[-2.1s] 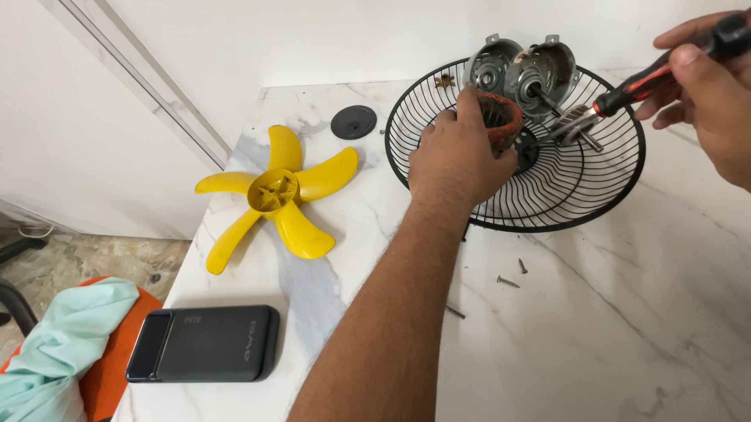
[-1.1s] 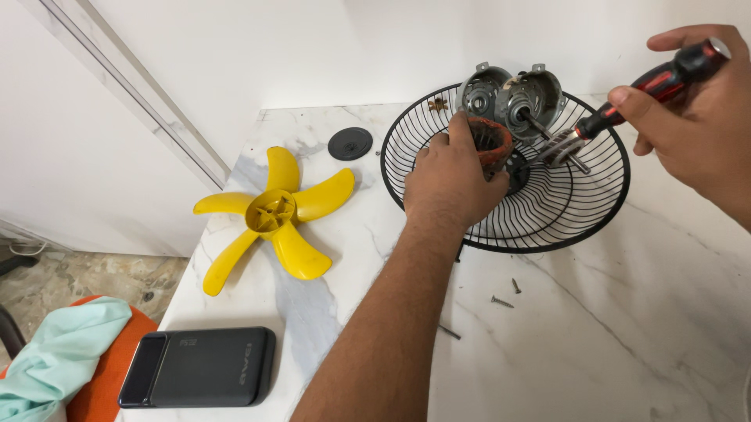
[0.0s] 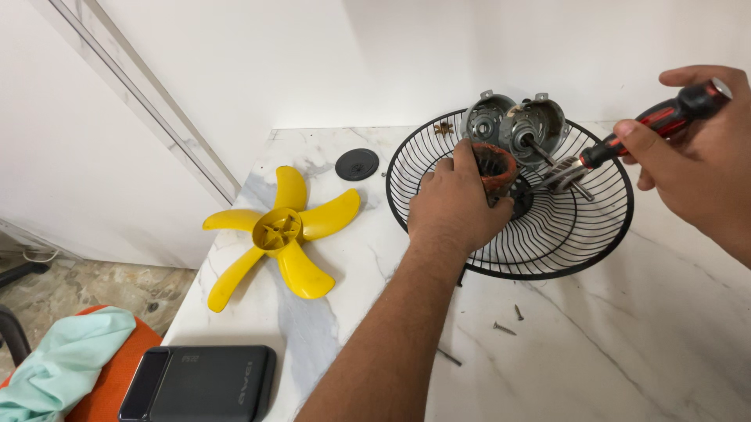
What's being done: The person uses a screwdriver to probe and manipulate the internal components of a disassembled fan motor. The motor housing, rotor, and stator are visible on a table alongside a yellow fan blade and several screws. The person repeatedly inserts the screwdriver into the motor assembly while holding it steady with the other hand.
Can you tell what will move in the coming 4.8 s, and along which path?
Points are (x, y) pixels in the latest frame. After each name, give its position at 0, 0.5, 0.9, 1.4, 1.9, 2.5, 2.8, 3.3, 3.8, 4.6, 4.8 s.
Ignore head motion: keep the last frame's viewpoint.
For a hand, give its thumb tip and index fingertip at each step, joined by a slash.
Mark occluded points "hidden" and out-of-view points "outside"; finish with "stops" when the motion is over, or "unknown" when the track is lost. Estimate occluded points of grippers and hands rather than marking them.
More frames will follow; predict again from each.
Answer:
right hand: (633, 131)/(671, 89) (634, 123)/(649, 110) (639, 120)/(664, 98) (629, 134)/(645, 99) (637, 129)/(657, 103) (640, 126)/(654, 94) (646, 125)/(658, 96) (651, 128)/(668, 101) (653, 128)/(663, 91) (653, 128)/(666, 101) (653, 125)/(658, 97)

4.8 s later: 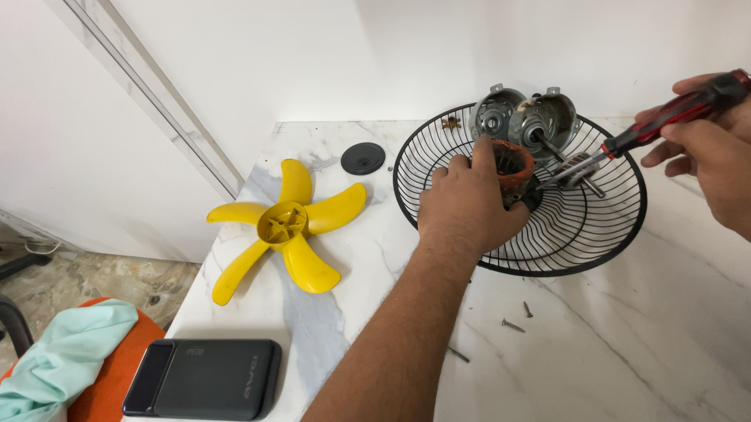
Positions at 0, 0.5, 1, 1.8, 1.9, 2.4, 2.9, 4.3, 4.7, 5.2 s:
right hand: (671, 121)/(677, 91) (673, 123)/(677, 104) (672, 120)/(679, 93) (672, 125)/(686, 95) (672, 117)/(687, 90) (673, 122)/(687, 90) (679, 118)/(695, 89) (671, 120)/(684, 97) (666, 113)/(677, 102) (664, 116)/(673, 94)

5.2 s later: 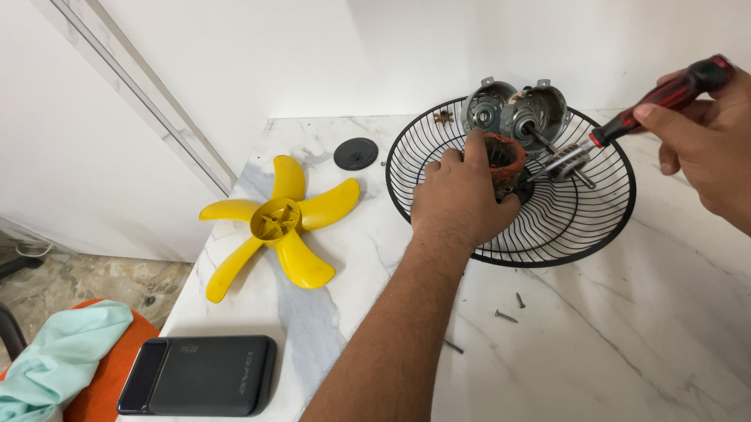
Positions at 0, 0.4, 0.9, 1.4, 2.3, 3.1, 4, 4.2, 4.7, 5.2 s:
red and black screwdriver: (624, 122) (629, 126) (629, 125) (622, 119) (639, 120) (639, 121) (640, 125) (641, 122) (637, 120) (644, 129)
left hand: (514, 208)/(469, 136) (516, 208)/(471, 134) (515, 207)/(471, 133) (519, 207)/(470, 134) (515, 204)/(483, 144) (522, 203)/(475, 148) (511, 211)/(478, 147) (511, 212)/(478, 147) (511, 211)/(477, 147) (510, 212)/(476, 157)
right hand: (655, 109)/(663, 86) (652, 112)/(665, 92) (643, 111)/(666, 83) (640, 108)/(660, 73) (661, 116)/(673, 73) (656, 114)/(676, 73) (646, 116)/(662, 93) (649, 114)/(660, 84) (645, 114)/(652, 95) (642, 112)/(646, 118)

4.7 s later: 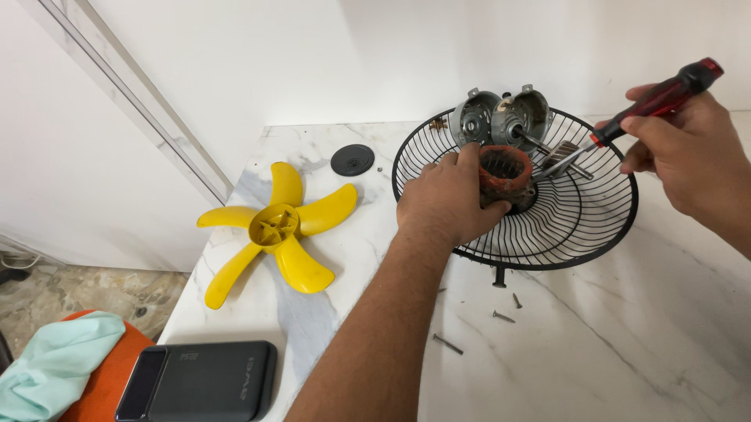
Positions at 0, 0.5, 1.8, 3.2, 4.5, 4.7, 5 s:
right hand: (630, 120)/(636, 101) (626, 118)/(631, 124) (617, 122)/(606, 119) (627, 123)/(621, 111) (626, 119)/(640, 89) (629, 120)/(639, 87) (623, 117)/(637, 95)

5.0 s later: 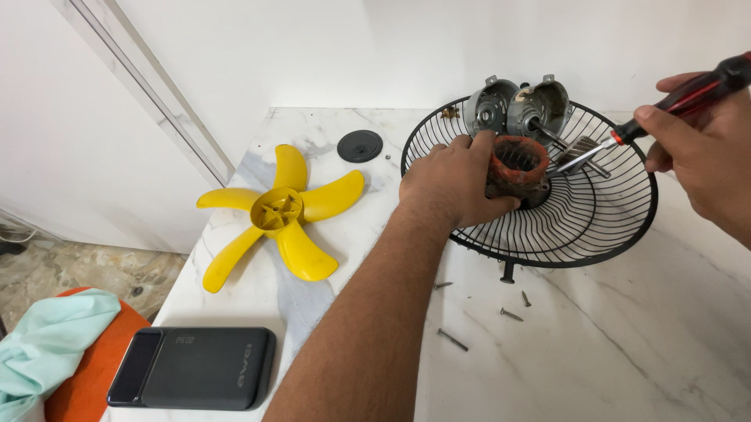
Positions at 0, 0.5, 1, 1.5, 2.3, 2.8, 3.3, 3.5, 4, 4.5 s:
right hand: (647, 111)/(663, 89) (656, 119)/(672, 86) (636, 116)/(673, 86) (656, 109)/(667, 86) (661, 114)/(669, 92) (662, 109)/(660, 105) (656, 114)/(673, 91) (663, 116)/(672, 87) (665, 105)/(681, 90) (660, 113)/(669, 101)

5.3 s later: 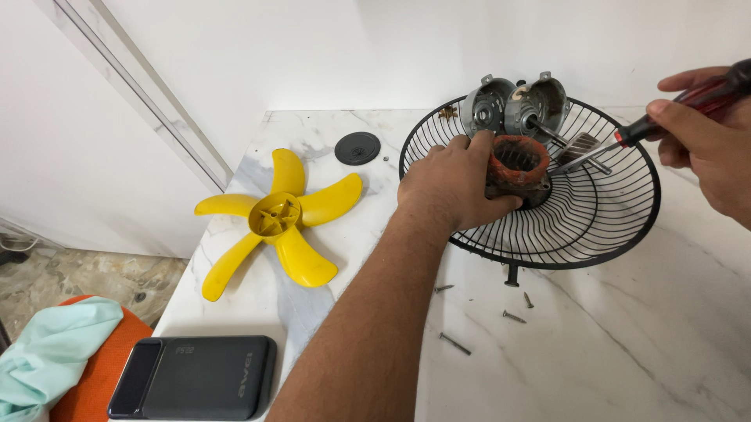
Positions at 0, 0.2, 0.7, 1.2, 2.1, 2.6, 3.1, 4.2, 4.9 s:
left hand: (515, 214)/(483, 151) (515, 213)/(483, 149) (515, 213)/(482, 150) (515, 214)/(482, 150) (515, 215)/(484, 148) (516, 214)/(484, 147) (518, 215)/(481, 147) (528, 215)/(480, 135) (521, 216)/(481, 155)
right hand: (666, 111)/(671, 95) (674, 103)/(667, 99) (668, 106)/(662, 99) (668, 109)/(671, 86) (678, 110)/(690, 90) (677, 109)/(690, 75) (687, 113)/(702, 76) (670, 110)/(710, 81) (687, 106)/(706, 81)

